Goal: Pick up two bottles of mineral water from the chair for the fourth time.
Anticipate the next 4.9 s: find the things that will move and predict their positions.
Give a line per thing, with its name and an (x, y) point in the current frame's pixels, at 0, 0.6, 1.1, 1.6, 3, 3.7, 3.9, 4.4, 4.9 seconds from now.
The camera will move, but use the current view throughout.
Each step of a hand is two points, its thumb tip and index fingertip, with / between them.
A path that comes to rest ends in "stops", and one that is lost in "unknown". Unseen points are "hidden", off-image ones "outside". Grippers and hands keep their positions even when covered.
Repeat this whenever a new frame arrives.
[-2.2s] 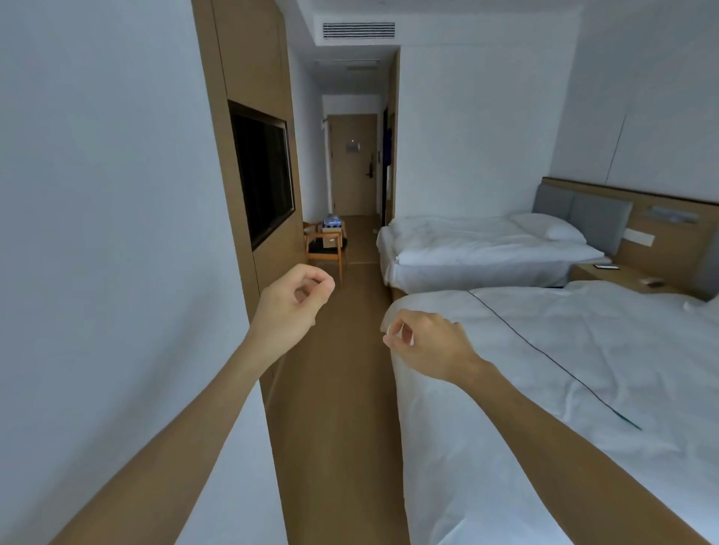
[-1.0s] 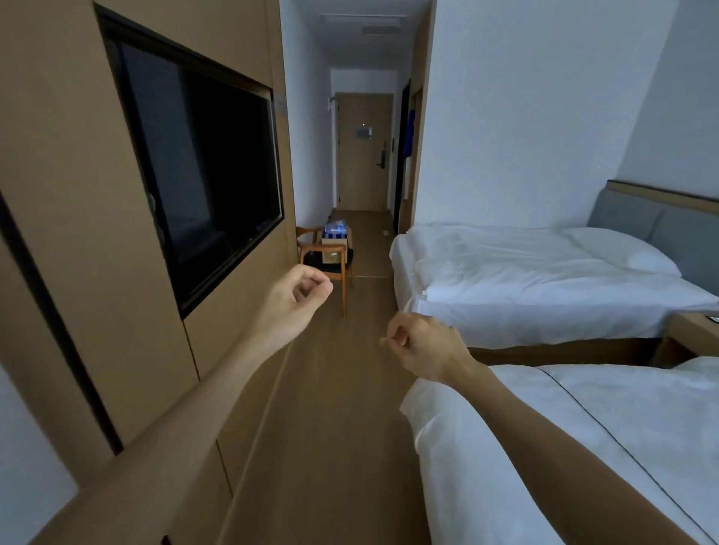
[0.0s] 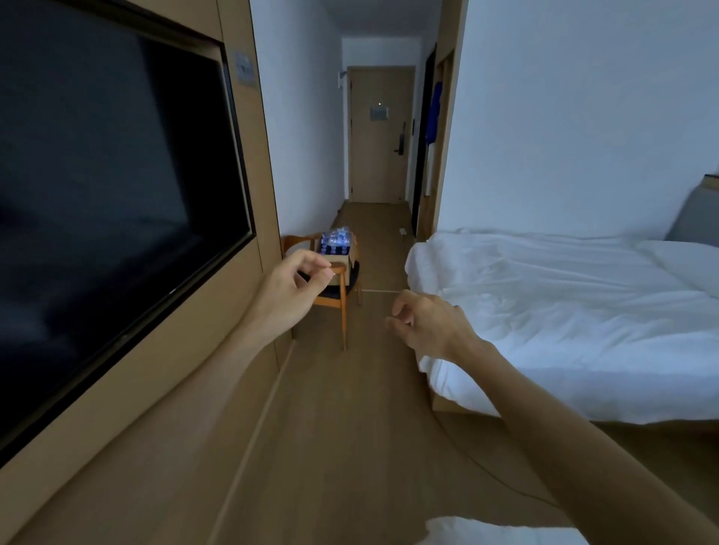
left hand: (329, 270)/(331, 268) (330, 197)/(331, 197) (349, 181)/(350, 181) (358, 175)/(358, 175) (338, 194)/(338, 193) (321, 224)/(322, 224) (324, 231)/(321, 235) stops
right hand: (386, 318)/(394, 315) (365, 232)/(372, 232) (372, 207)/(378, 207) (373, 193)/(377, 197) (352, 200)/(353, 201) (332, 219)/(334, 221) (332, 222)/(333, 224) (325, 228)/(324, 231) (326, 235)/(324, 236)

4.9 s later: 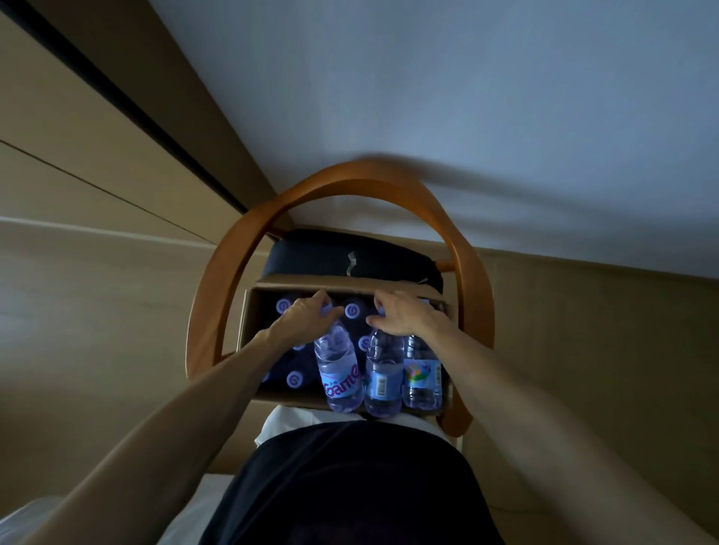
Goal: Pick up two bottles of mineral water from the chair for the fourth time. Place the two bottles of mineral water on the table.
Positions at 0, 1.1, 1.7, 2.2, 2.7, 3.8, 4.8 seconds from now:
water bottle with purple lettering: (338, 364) (222, 383) outside outside hidden hidden hidden
water bottle with blue barcode label: (384, 366) (291, 353) outside hidden hidden hidden hidden
left hand: (341, 311)/(326, 310) (180, 344)/(175, 357) outside unknown
right hand: (369, 318)/(382, 311) (260, 304)/(273, 306) outside unknown

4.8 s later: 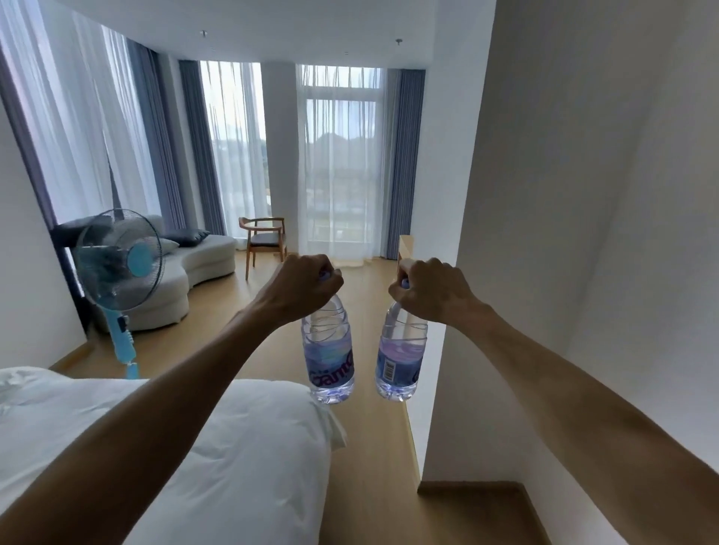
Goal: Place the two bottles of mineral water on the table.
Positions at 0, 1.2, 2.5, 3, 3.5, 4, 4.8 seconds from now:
water bottle with purple lettering: (328, 345) (344, 240) (342, 208) (354, 202) (378, 201) (401, 203) (428, 214)
water bottle with blue barcode label: (401, 345) (372, 242) (360, 211) (369, 204) (390, 203) (411, 206) (429, 212)
left hand: (339, 274)/(333, 284) (345, 209)/(342, 214) (342, 189)/(341, 192) (355, 188)/(353, 191) (380, 191)/(378, 193) (405, 197)/(403, 198) (437, 217)/(434, 217)
right hand: (392, 283)/(403, 285) (370, 215)/(374, 216) (361, 194)/(363, 196) (370, 193)/(372, 194) (394, 195)/(395, 195) (417, 201)/(418, 202) (439, 217)/(439, 218)

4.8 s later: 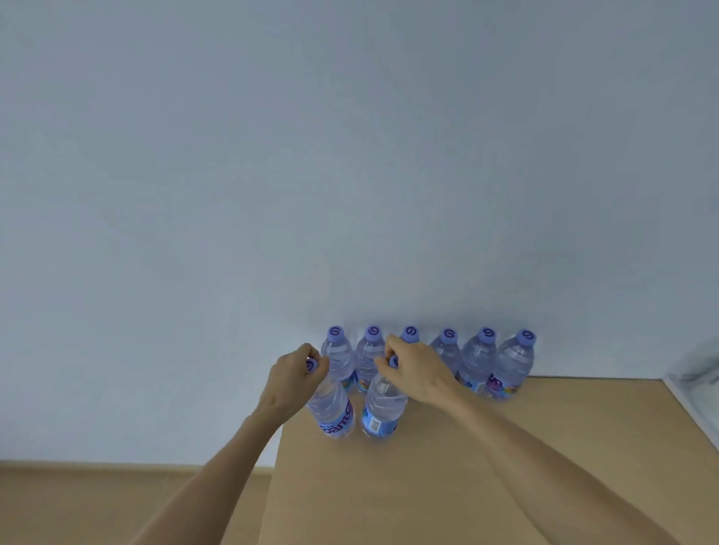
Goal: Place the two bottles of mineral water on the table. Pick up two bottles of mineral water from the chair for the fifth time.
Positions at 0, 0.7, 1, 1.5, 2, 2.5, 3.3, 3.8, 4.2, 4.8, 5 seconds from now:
water bottle with purple lettering: (328, 401) (347, 405) (347, 409) (339, 394) (333, 396) (325, 399) hidden hidden hidden hidden hidden
water bottle with blue barcode label: (384, 402) (387, 403) (385, 402) (376, 393) (370, 396) (364, 399) hidden hidden hidden hidden hidden
left hand: (322, 361)/(311, 372) (357, 388)/(344, 376) (354, 401)/(353, 381) (344, 382)/(345, 364) (345, 380)/(343, 365) (414, 319)/(422, 306) unknown
right hand: (382, 357)/(396, 363) (365, 396)/(378, 378) (374, 395)/(374, 375) (366, 383)/(368, 364) (365, 383)/(366, 359) (484, 371)/(492, 355) unknown

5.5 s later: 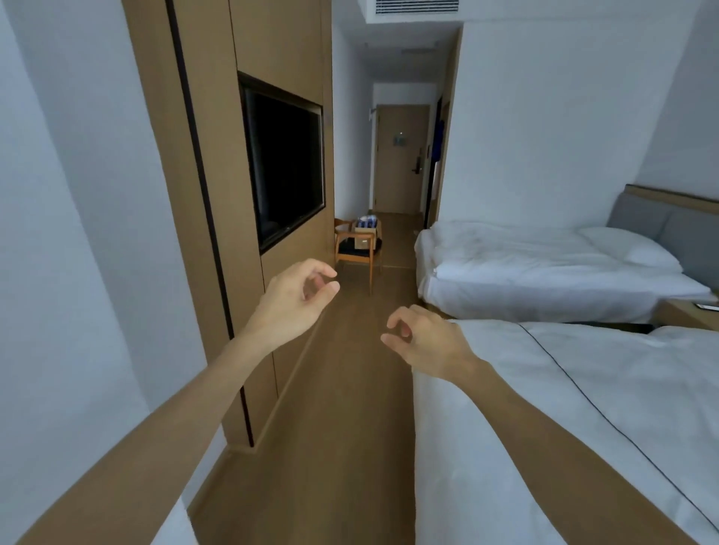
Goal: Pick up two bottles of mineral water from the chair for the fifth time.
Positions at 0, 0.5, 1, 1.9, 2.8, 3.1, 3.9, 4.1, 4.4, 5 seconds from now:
left hand: (336, 283)/(337, 275) (358, 223)/(359, 220) (375, 199)/(376, 196) (376, 188)/(376, 186) (377, 179)/(377, 178) (375, 177)/(375, 176) (379, 183)/(379, 183) (378, 185)/(378, 184) (371, 190)/(372, 188) (363, 195)/(363, 196)
right hand: (381, 334)/(388, 327) (387, 256)/(392, 254) (400, 220)/(404, 220) (391, 203)/(393, 203) (390, 194)/(391, 192) (386, 190)/(388, 189) (388, 189)/(389, 191) (386, 193)/(386, 194) (381, 198)/(381, 199) (372, 208)/(372, 210)

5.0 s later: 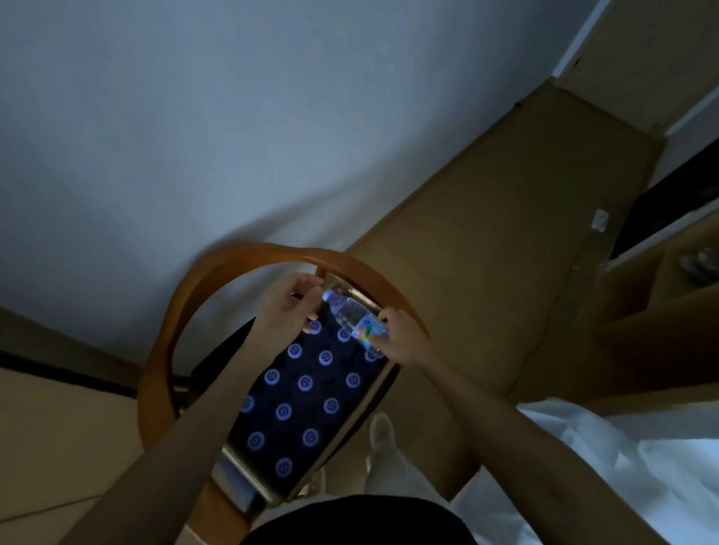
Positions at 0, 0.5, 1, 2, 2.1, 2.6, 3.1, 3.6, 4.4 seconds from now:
water bottle with colorful label: (356, 320) (356, 321) (347, 318) (305, 314) (303, 312) (298, 314) (286, 314) (278, 332) (121, 437)
water bottle with colorful label: hidden hidden hidden (384, 318) (384, 318) (371, 320) (368, 316) (373, 311) (239, 267)
left hand: (317, 289)/(322, 285) (314, 290)/(315, 286) (300, 298)/(299, 294) (273, 254)/(277, 276) (266, 253)/(270, 278) (246, 261)/(252, 280) (232, 261)/(236, 279) (228, 270)/(241, 288) outside
right hand: (367, 336)/(380, 321) (353, 335)/(360, 303) (348, 324)/(337, 307) (323, 327)/(299, 304) (321, 310)/(309, 302) (369, 328)/(361, 325) (374, 327)/(361, 322) (354, 302)/(351, 293) (72, 173)/(134, 176)

